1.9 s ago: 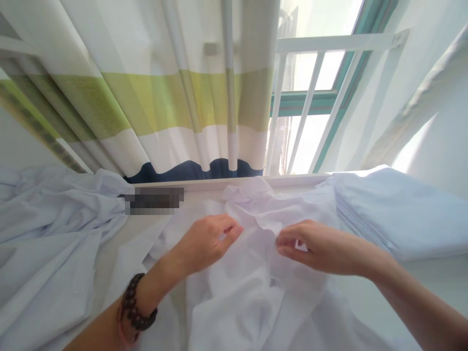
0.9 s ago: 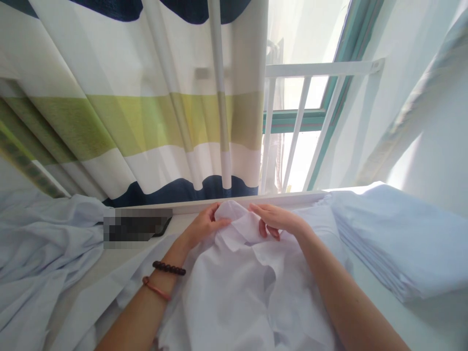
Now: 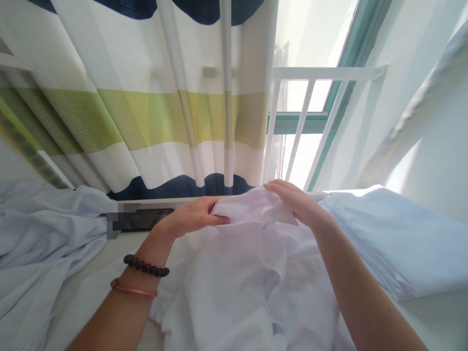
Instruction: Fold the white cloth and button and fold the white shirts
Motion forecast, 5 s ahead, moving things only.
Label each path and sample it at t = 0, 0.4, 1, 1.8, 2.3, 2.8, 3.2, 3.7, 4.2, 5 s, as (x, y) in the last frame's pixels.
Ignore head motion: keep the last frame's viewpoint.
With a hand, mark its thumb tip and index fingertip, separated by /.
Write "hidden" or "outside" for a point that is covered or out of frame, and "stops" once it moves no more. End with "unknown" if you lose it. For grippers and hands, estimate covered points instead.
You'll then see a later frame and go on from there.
white button-up shirt: (252, 273) (252, 279) (250, 282) (251, 284) (249, 279) (249, 276) (248, 278) (247, 284) stops
right hand: (266, 190)/(263, 190) (257, 201)/(259, 213) (255, 206)/(257, 215) (255, 211)/(271, 222) (261, 189)/(259, 197) (266, 184)/(259, 171) (265, 190)/(263, 193) (253, 205)/(245, 204) (246, 210)/(253, 215) (254, 205)/(248, 202)

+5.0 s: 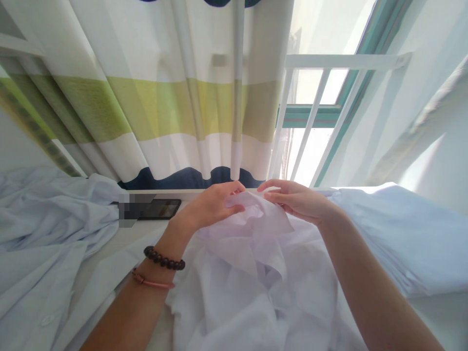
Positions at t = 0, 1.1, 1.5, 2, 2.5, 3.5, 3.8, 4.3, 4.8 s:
left hand: (244, 206)/(245, 199) (235, 198)/(235, 193) (244, 197)/(245, 191) (246, 200)/(246, 194) (243, 194)/(247, 196) (237, 194)/(245, 197) (235, 199)/(241, 203) (239, 198)/(237, 196) (246, 203)/(242, 209)
right hand: (265, 196)/(257, 194) (263, 193)/(260, 198) (259, 198)/(255, 197) (256, 193)/(252, 203) (258, 195)/(260, 202) (257, 190)/(261, 202) (254, 208)/(257, 206) (272, 208)/(283, 219) (263, 202)/(264, 203)

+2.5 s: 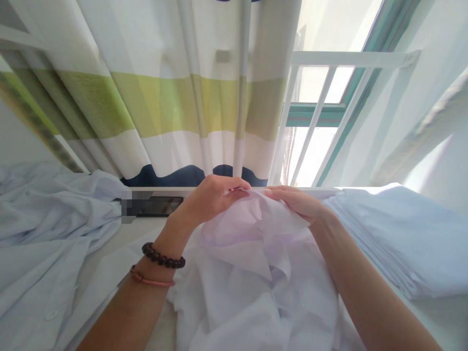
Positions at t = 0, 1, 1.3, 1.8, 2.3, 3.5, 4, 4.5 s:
left hand: (247, 192)/(251, 194) (241, 192)/(248, 196) (238, 197)/(244, 201) (243, 197)/(241, 194) (250, 202)/(246, 207) (220, 200)/(226, 210) (225, 197)/(215, 198) (226, 179)/(218, 183)
right hand: (263, 193)/(264, 201) (262, 188)/(265, 200) (258, 207)/(261, 205) (277, 207)/(288, 218) (267, 200)/(268, 202) (288, 192)/(274, 191) (286, 216)/(279, 212) (287, 175)/(304, 187)

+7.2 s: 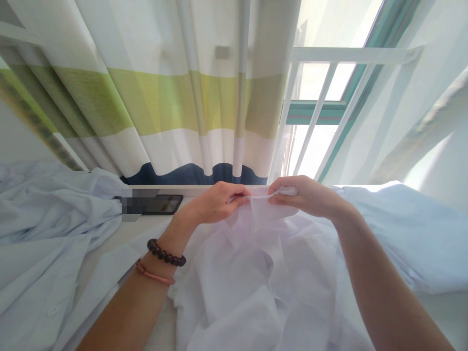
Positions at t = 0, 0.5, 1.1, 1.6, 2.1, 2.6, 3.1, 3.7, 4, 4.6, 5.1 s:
white button-up shirt: (260, 269) (260, 269) (259, 270) (259, 269) (260, 268) (259, 269) (250, 243) (249, 258) (249, 259) (253, 269) (254, 268)
left hand: (249, 199)/(251, 206) (256, 205)/(254, 207) (244, 214)/(244, 207) (249, 198)/(248, 200) (249, 196)/(247, 197) (236, 201)/(239, 197) (232, 163)/(227, 158) (240, 216)/(236, 202) (241, 214)/(238, 201) (239, 238)/(234, 218) (242, 225)/(236, 207)
right hand: (269, 200)/(271, 200) (269, 200)/(270, 200) (273, 200)/(275, 202) (273, 200)/(275, 203) (271, 192)/(275, 196) (273, 189)/(278, 194) (262, 159)/(265, 157) (253, 210)/(256, 193) (254, 210)/(257, 193) (264, 234)/(269, 215) (263, 219)/(266, 204)

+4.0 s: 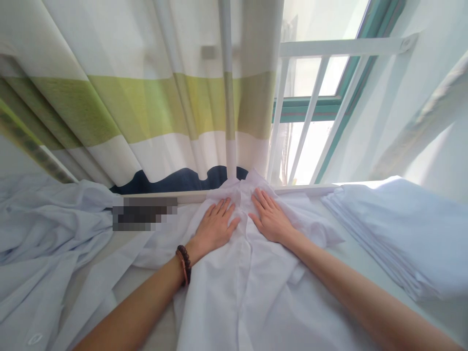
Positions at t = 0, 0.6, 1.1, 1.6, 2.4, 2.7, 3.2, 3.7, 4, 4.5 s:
white button-up shirt: (247, 268) (251, 280) (252, 278) (250, 270) (255, 274) (252, 273) (259, 289) (262, 287) (257, 279) (256, 269)
left hand: (237, 220)/(234, 206) (234, 247)/(230, 225) (237, 232)/(231, 213) (219, 193)/(219, 192) (239, 232)/(236, 216) (240, 223)/(238, 207) (242, 244)/(240, 241) (246, 232)/(245, 233) (242, 215)/(243, 218) (247, 207)/(243, 217)
right hand: (250, 215)/(253, 197) (261, 241)/(266, 220) (260, 224)/(263, 208) (277, 198)/(278, 196) (263, 225)/(264, 209) (262, 221)/(264, 206) (273, 250)/(274, 248) (266, 250)/(269, 241) (250, 234)/(259, 236) (255, 246)/(260, 252)

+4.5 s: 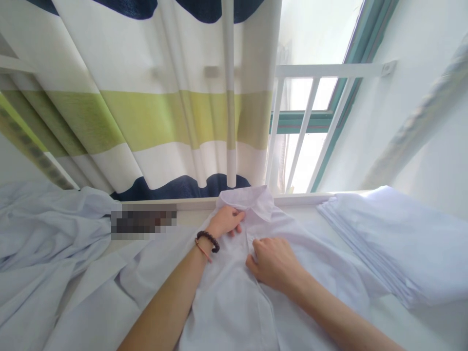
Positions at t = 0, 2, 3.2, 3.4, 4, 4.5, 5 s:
white button-up shirt: (254, 276) (259, 266) (257, 279) (259, 282) (261, 294) (264, 296) (261, 303)
left hand: (246, 214)/(242, 224) (227, 179)/(223, 188) (236, 231)/(236, 217) (235, 232)/(236, 218) (247, 248)/(248, 231) (259, 271)/(257, 244) (254, 263)/(250, 245)
right hand: (254, 252)/(259, 258) (268, 258)/(263, 241) (260, 256)/(258, 232) (267, 257)/(264, 233) (268, 283)/(278, 299) (273, 281)/(283, 300) (268, 303)/(277, 314)

